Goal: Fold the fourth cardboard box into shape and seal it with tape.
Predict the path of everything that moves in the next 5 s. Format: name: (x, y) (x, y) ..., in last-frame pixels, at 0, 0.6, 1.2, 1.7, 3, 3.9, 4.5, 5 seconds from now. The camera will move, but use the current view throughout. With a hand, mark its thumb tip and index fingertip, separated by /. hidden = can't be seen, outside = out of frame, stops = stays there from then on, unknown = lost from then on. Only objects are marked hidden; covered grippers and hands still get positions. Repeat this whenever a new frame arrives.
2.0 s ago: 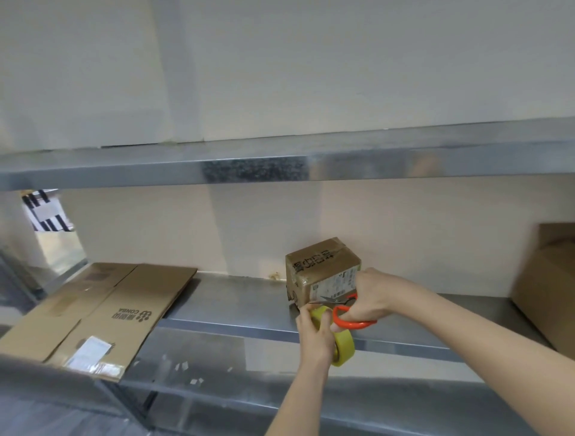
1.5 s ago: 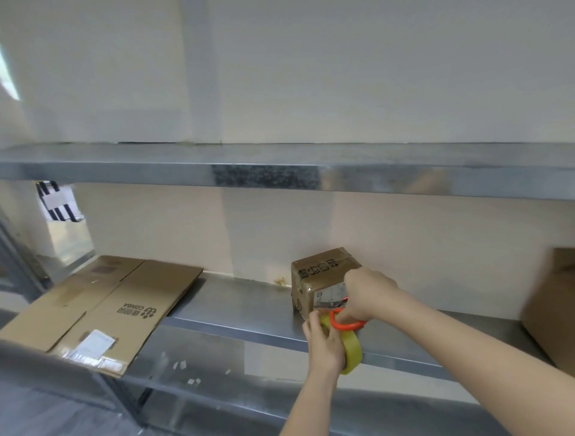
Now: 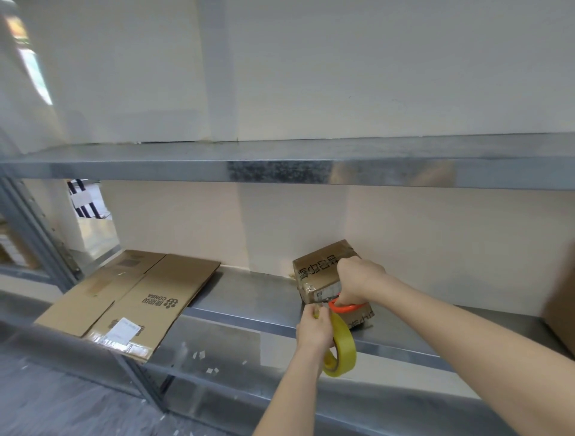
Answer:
small cardboard box with white label: (329, 280) (329, 281) (340, 287) (340, 287) (337, 288) (339, 289) (355, 237) (472, 264)
yellow tape roll: (340, 345) (336, 348) (305, 340) (292, 316) (275, 291) (285, 289) (280, 282) (280, 282)
red-handled scissors: (341, 306) (340, 307) (360, 305) (422, 329) (430, 327) stops
left hand: (321, 305)/(328, 309) (311, 307)/(321, 316) (293, 305)/(297, 312) (285, 284)/(284, 281) (274, 256)/(274, 262) (274, 265)/(276, 259) (294, 236)/(295, 236) (371, 241)/(371, 237)
right hand: (330, 302)/(342, 280) (328, 303)/(352, 305) (348, 316)/(367, 301) (419, 327)/(423, 318) (312, 285)/(309, 274) (327, 303)/(312, 273) (361, 254)/(381, 197) (460, 289)/(526, 271)

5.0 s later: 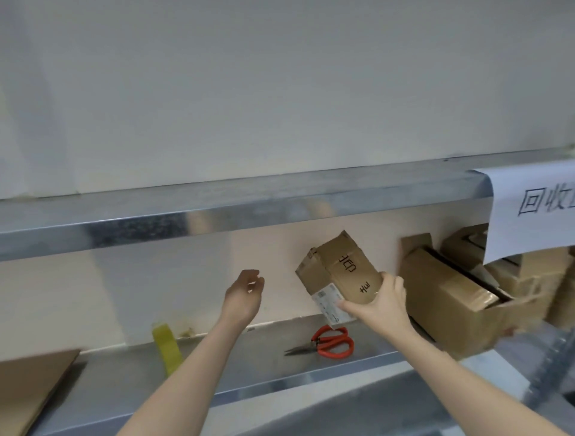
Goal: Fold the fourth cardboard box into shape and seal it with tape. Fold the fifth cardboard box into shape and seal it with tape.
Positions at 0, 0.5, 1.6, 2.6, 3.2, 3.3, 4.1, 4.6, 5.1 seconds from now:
small cardboard box with white label: (341, 277) (398, 298) (399, 306) hidden hidden hidden hidden hidden hidden
CONBA cardboard box: (29, 392) (29, 392) (29, 392) (29, 392) outside outside outside outside outside
left hand: (259, 277)/(259, 272) (284, 294)/(266, 271) (187, 324)/(172, 301) outside outside outside outside outside outside
right hand: (337, 302)/(375, 272) (381, 327)/(431, 312) (318, 347)/(356, 332) outside outside/(35, 350) outside/(48, 351) (55, 321)/(90, 274) (54, 284)/(113, 257) (45, 271)/(90, 273)

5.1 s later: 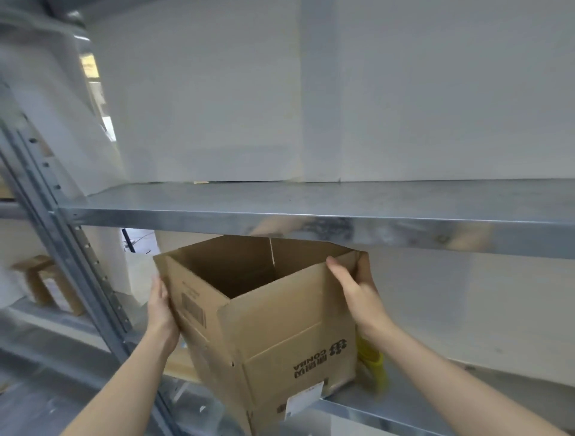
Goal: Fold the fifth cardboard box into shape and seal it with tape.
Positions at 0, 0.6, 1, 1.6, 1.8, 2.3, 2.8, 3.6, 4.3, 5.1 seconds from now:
left hand: (162, 270)/(194, 275) (191, 268)/(194, 275) (206, 270)/(196, 271) (221, 284)/(183, 280) (214, 282)/(193, 272) (216, 297)/(181, 280) (213, 287)/(202, 287) (216, 288)/(198, 298) (237, 289)/(234, 280) (210, 289)/(206, 286)
right hand: (330, 255)/(337, 260) (315, 252)/(327, 237) (311, 262)/(310, 253) (294, 272)/(322, 241) (296, 284)/(324, 241) (318, 282)/(308, 249) (323, 268)/(319, 260) (321, 271)/(328, 261) (323, 310)/(325, 259) (286, 334)/(278, 253)

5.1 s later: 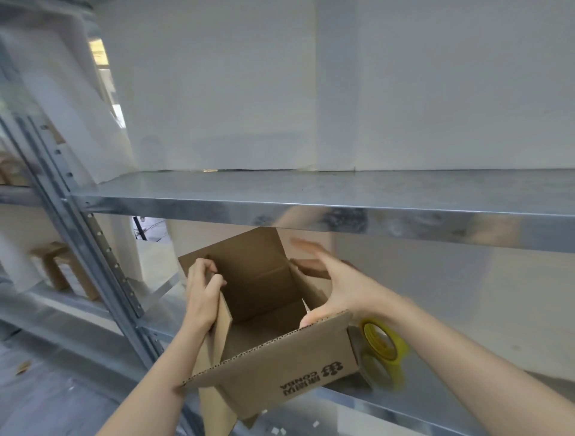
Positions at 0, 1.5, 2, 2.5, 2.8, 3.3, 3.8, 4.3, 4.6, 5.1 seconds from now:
CONBA cardboard box: (270, 325) (266, 368) (265, 376) (286, 362) (302, 370) (385, 403) outside (568, 410) (561, 394) (569, 395)
left hand: (220, 278)/(217, 275) (215, 315)/(205, 312) (232, 340)/(221, 331) (216, 316)/(227, 314) (241, 326)/(234, 304) (310, 332)/(304, 311) (449, 356)/(424, 316) (469, 330)/(454, 308) (461, 322)/(448, 305) (387, 323)/(391, 314)
right hand: (298, 326)/(290, 244) (303, 359)/(287, 320) (315, 325)/(306, 324) (320, 331)/(333, 287) (340, 335)/(352, 291) (421, 337)/(435, 299) outside outside outside (534, 370)/(513, 313)

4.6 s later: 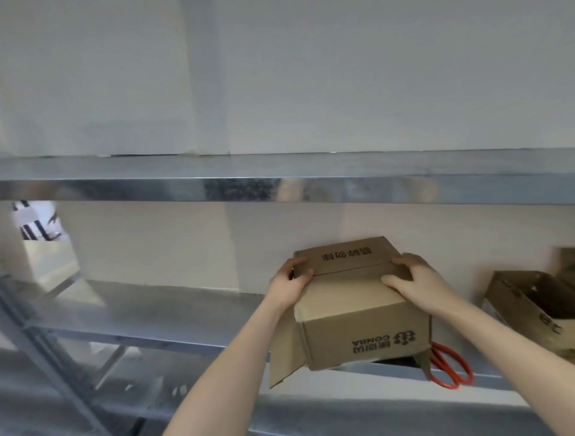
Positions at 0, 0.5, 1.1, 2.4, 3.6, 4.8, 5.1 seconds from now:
yellow tape roll: (275, 297) (275, 297) (293, 277) (321, 234) (346, 229) (369, 230) (365, 228)
CONBA cardboard box: (358, 304) (349, 297) (354, 291) (336, 301) stops
left hand: (311, 269)/(307, 259) (271, 283)/(277, 277) (284, 284)/(276, 268) (299, 219)/(300, 215) (314, 229)/(314, 229) (324, 237)/(327, 238) (333, 232)/(334, 234)
right hand: (380, 274)/(389, 257) (335, 288)/(341, 258) (342, 285)/(348, 256) (313, 249)/(319, 231) (361, 239)/(359, 222) (370, 243)/(366, 234) (353, 241)/(361, 227)

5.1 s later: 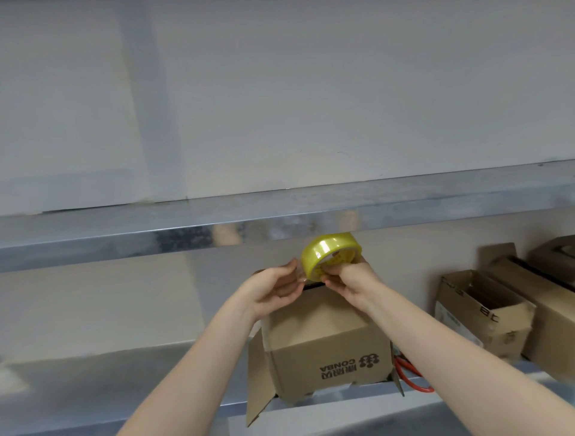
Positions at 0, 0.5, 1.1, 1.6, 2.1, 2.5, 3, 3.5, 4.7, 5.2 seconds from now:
yellow tape roll: (331, 256) (324, 256) (363, 253) (363, 260) (351, 274) (355, 291) (357, 303) (354, 306) (351, 304) (381, 311)
left hand: (301, 264)/(303, 266) (272, 277)/(273, 272) (248, 295)/(250, 286) (252, 311)/(266, 301) (237, 325)/(255, 312) (241, 323)/(261, 319) (256, 331)/(260, 319) (253, 340)/(264, 337) (317, 335)/(297, 307) (312, 329)/(308, 312)
right hand: (321, 269)/(325, 255) (334, 256)/(334, 254) (378, 243)/(374, 251) (372, 249)/(376, 250) (360, 265)/(358, 270) (358, 284)/(362, 289) (366, 318)/(366, 305) (368, 317)/(364, 306) (371, 303)/(363, 296) (398, 303)/(390, 295)

